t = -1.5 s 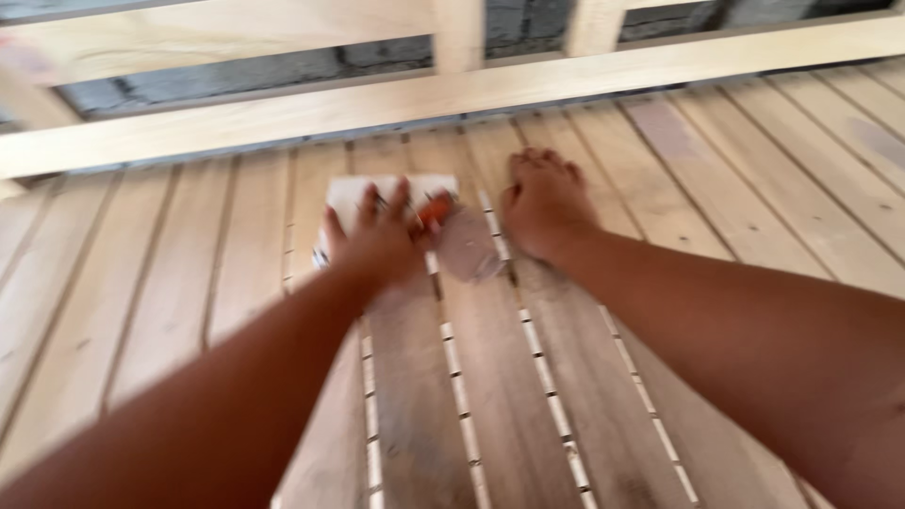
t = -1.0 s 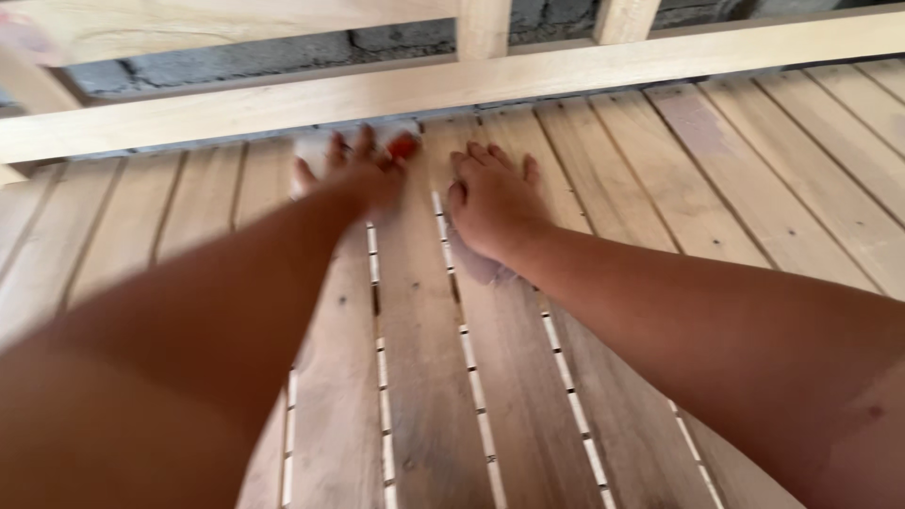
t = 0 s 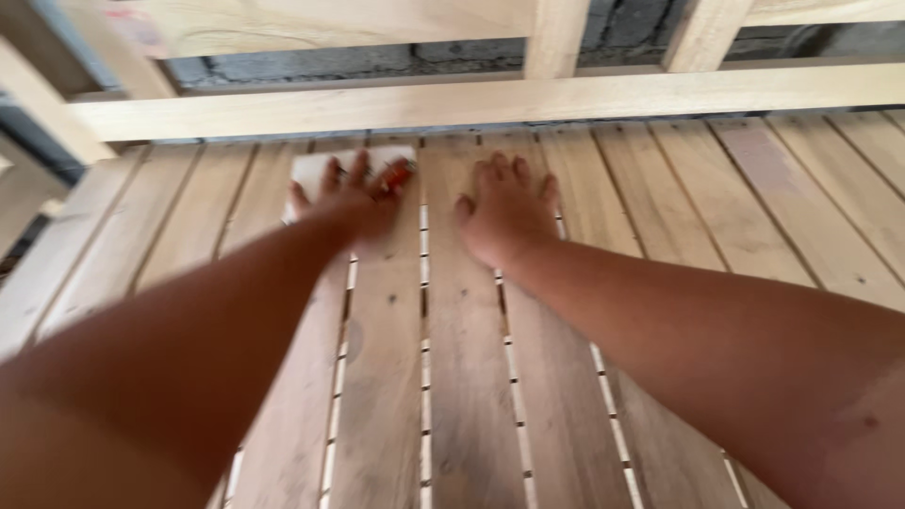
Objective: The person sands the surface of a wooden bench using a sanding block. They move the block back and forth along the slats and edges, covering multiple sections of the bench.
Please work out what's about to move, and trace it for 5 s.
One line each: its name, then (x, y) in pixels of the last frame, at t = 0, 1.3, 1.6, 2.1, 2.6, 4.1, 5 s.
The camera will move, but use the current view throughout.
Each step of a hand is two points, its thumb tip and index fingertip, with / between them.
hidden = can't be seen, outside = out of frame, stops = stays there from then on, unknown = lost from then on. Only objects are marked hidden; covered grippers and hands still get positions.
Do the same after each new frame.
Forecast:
white and orange sandpaper sheet: (351, 178) (353, 166) (344, 249) (340, 150) (196, 340) (203, 200) (136, 207)
left hand: (405, 188)/(403, 160) (404, 173)/(408, 142) (404, 264)/(408, 222) (391, 148)/(383, 129) (266, 344)/(276, 291) (260, 208)/(261, 185) (188, 205)/(204, 175)
right hand: (461, 200)/(483, 165) (449, 199)/(472, 164) (452, 204)/(473, 167) (447, 197)/(470, 162) (399, 207)/(426, 168) (303, 211)/(350, 164) (282, 216)/(334, 165)

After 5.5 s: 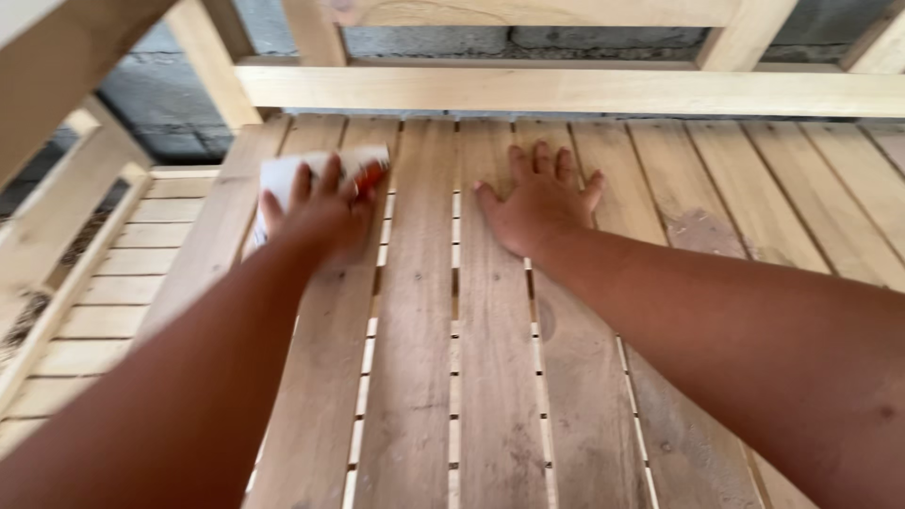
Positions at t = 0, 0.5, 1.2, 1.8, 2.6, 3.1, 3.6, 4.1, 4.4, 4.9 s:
white and orange sandpaper sheet: (320, 187) (284, 171) (305, 247) (312, 129) (298, 126) (229, 253) (262, 139) (230, 219) (244, 143) (146, 317)
left hand: (370, 191)/(367, 158) (342, 173)/(333, 142) (374, 261)/(297, 201) (352, 129)/(306, 100) (329, 129)/(282, 109) (268, 267)/(256, 224) (297, 149)/(268, 139) (274, 230)/(208, 193) (281, 152)/(239, 141) (194, 324)/(142, 282)
right hand: (477, 186)/(515, 144) (480, 189)/(518, 145) (473, 187)/(512, 143) (479, 186)/(517, 142) (479, 178)/(517, 135) (465, 187)/(505, 140) (481, 176)/(520, 130) (470, 184)/(511, 139) (476, 178)/(515, 133) (458, 199)/(497, 142)

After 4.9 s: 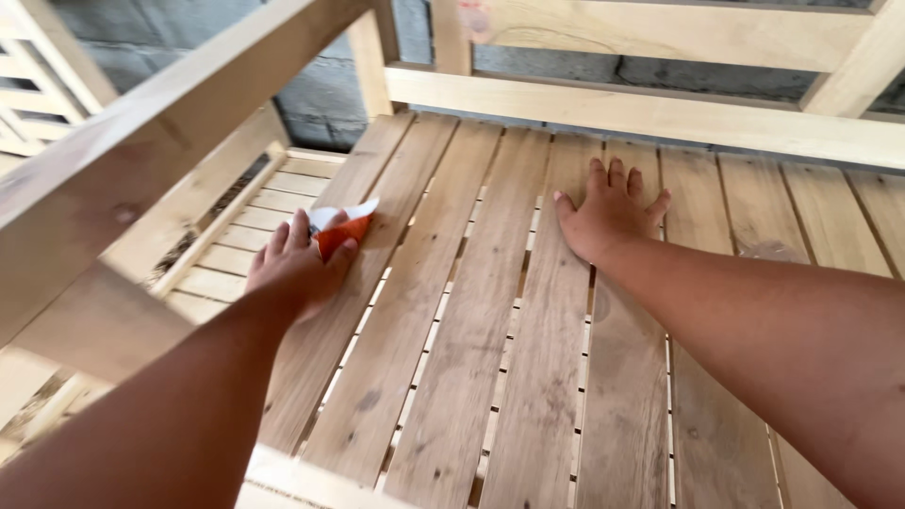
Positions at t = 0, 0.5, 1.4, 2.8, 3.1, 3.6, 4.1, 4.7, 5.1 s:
white and orange sandpaper sheet: (324, 233) (297, 262) (321, 298) (253, 303) (272, 268) (292, 296) (363, 190) (303, 398) (383, 262)
left hand: (353, 244)/(324, 212) (349, 280)/(336, 242) (369, 311)/(328, 268) (276, 326)/(265, 285) (302, 291)/(297, 264) (323, 319)/(307, 272) (393, 202)/(384, 178) (332, 454)/(366, 385) (410, 290)/(397, 234)
right hand: (556, 196)/(596, 160) (537, 245)/(567, 205) (531, 250)/(552, 212) (347, 314)/(390, 267) (350, 314)/(392, 269) (443, 293)/(465, 259) (472, 279)/(493, 243) (468, 281)/(487, 250) (486, 282)/(491, 252)

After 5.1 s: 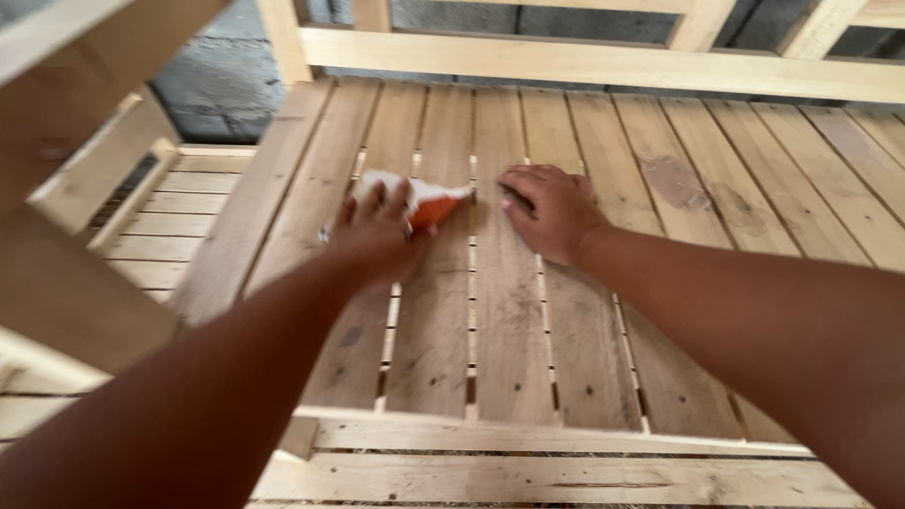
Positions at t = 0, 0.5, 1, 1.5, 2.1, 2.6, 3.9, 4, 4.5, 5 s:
white and orange sandpaper sheet: (399, 206) (440, 131) (435, 263) (471, 330) (486, 151) (458, 202) (406, 208) (414, 185) (440, 232) (482, 399)
left hand: (434, 226)/(404, 180) (467, 144)/(452, 130) (467, 298)/(460, 269) (514, 382)/(533, 325) (515, 168)/(500, 152) (496, 225)/(497, 196) (438, 238)/(426, 192) (444, 211)/(428, 172) (484, 264)/(497, 221) (540, 475)/(555, 396)
right hand: (507, 204)/(503, 180) (526, 198)/(514, 182) (533, 198)/(518, 172) (565, 204)/(552, 186) (579, 207)/(569, 198) (569, 213)/(558, 192) (565, 269)/(573, 233) (566, 271)/(574, 234) (560, 257)/(571, 222) (619, 248)/(625, 207)

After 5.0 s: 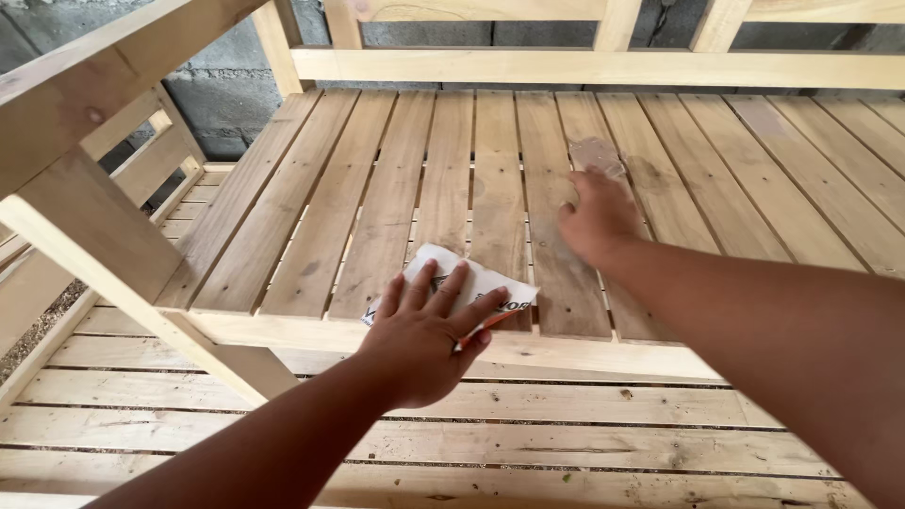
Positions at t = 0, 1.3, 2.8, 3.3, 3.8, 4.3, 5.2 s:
white and orange sandpaper sheet: (452, 293) (508, 292) (561, 273) (566, 254) (554, 159) (577, 267) (546, 173)
left hand: (491, 338)/(507, 294) (552, 325)/(557, 281) (609, 306)/(609, 264) (609, 284)/(613, 252) (582, 172)/(564, 159) (618, 303)/(625, 266) (575, 187)/(557, 174)
right hand: (571, 206)/(577, 176) (591, 207)/(590, 194) (638, 209)/(634, 186) (646, 229)/(648, 210) (656, 223)/(657, 207) (644, 222)/(642, 210) (652, 230)/(647, 210)

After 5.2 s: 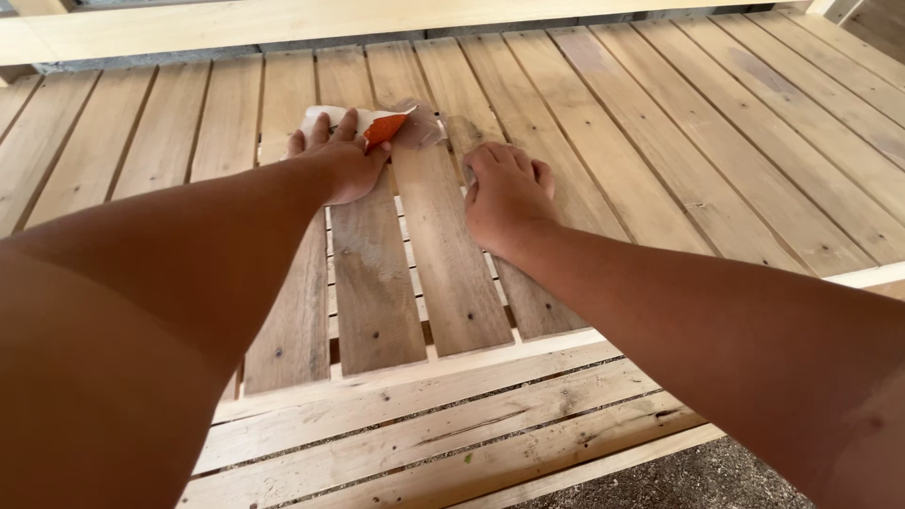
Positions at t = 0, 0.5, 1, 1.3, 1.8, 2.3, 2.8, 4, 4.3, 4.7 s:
white and orange sandpaper sheet: (352, 131) (329, 314) (320, 164) (333, 115) (404, 274) (412, 193) (421, 115) (483, 198) (460, 127) (470, 148)
left hand: (388, 145)/(371, 128) (373, 355)/(385, 292) (366, 185)/(337, 144) (377, 129)/(361, 110) (465, 307)/(469, 253) (459, 218)/(459, 178) (463, 135)/(452, 107) (535, 219)/(522, 177) (506, 150)/(479, 120) (517, 167)/(482, 131)
right hand: (477, 187)/(471, 162) (467, 186)/(458, 164) (473, 187)/(466, 163) (481, 185)/(475, 160) (501, 158)/(487, 130) (545, 202)/(554, 161) (557, 212)/(564, 172) (626, 198)/(624, 153) stops

